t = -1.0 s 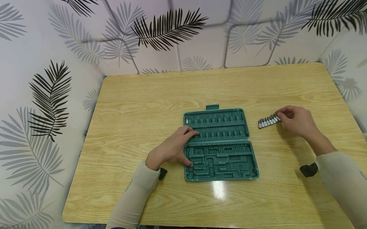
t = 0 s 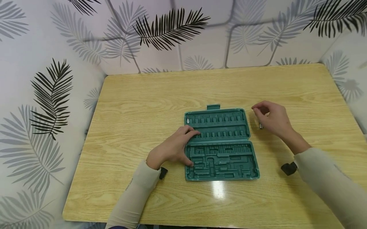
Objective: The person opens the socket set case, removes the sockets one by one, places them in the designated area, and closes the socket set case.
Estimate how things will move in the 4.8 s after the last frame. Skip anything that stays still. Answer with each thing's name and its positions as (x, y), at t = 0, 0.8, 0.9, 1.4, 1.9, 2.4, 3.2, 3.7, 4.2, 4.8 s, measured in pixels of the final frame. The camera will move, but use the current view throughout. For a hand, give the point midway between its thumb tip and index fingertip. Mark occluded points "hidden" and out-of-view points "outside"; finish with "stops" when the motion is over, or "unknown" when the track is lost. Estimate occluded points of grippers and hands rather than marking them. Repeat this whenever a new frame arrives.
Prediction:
small chrome bit socket: (188, 120) (188, 120) (188, 120) (188, 120) (188, 120) (188, 119) (189, 117) (209, 114) (226, 112) (247, 110)
right hand: (249, 110) (211, 109) (208, 109) (194, 115) (191, 117) (189, 117) (188, 116) (205, 111) (222, 112) (242, 110)

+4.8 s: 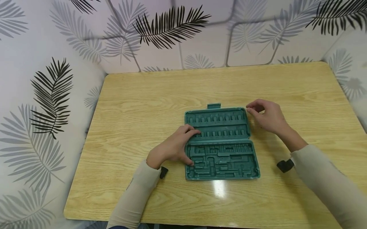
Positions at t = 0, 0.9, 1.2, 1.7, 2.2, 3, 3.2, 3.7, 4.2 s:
small chrome bit socket: (248, 109) (277, 111) (278, 113) (280, 114) (282, 116) (283, 116) (283, 116) (283, 116) hidden
right hand: (243, 109) (268, 109) (270, 110) (271, 112) (274, 112) (275, 112) (274, 112) (275, 111) (267, 110)

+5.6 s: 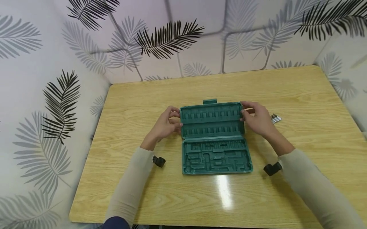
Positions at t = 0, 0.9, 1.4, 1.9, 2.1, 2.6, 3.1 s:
left hand: (183, 117) (181, 133) (184, 142) (190, 147) stops
right hand: (237, 107) (244, 130) (238, 149) (232, 150) (226, 150) (213, 148) unknown

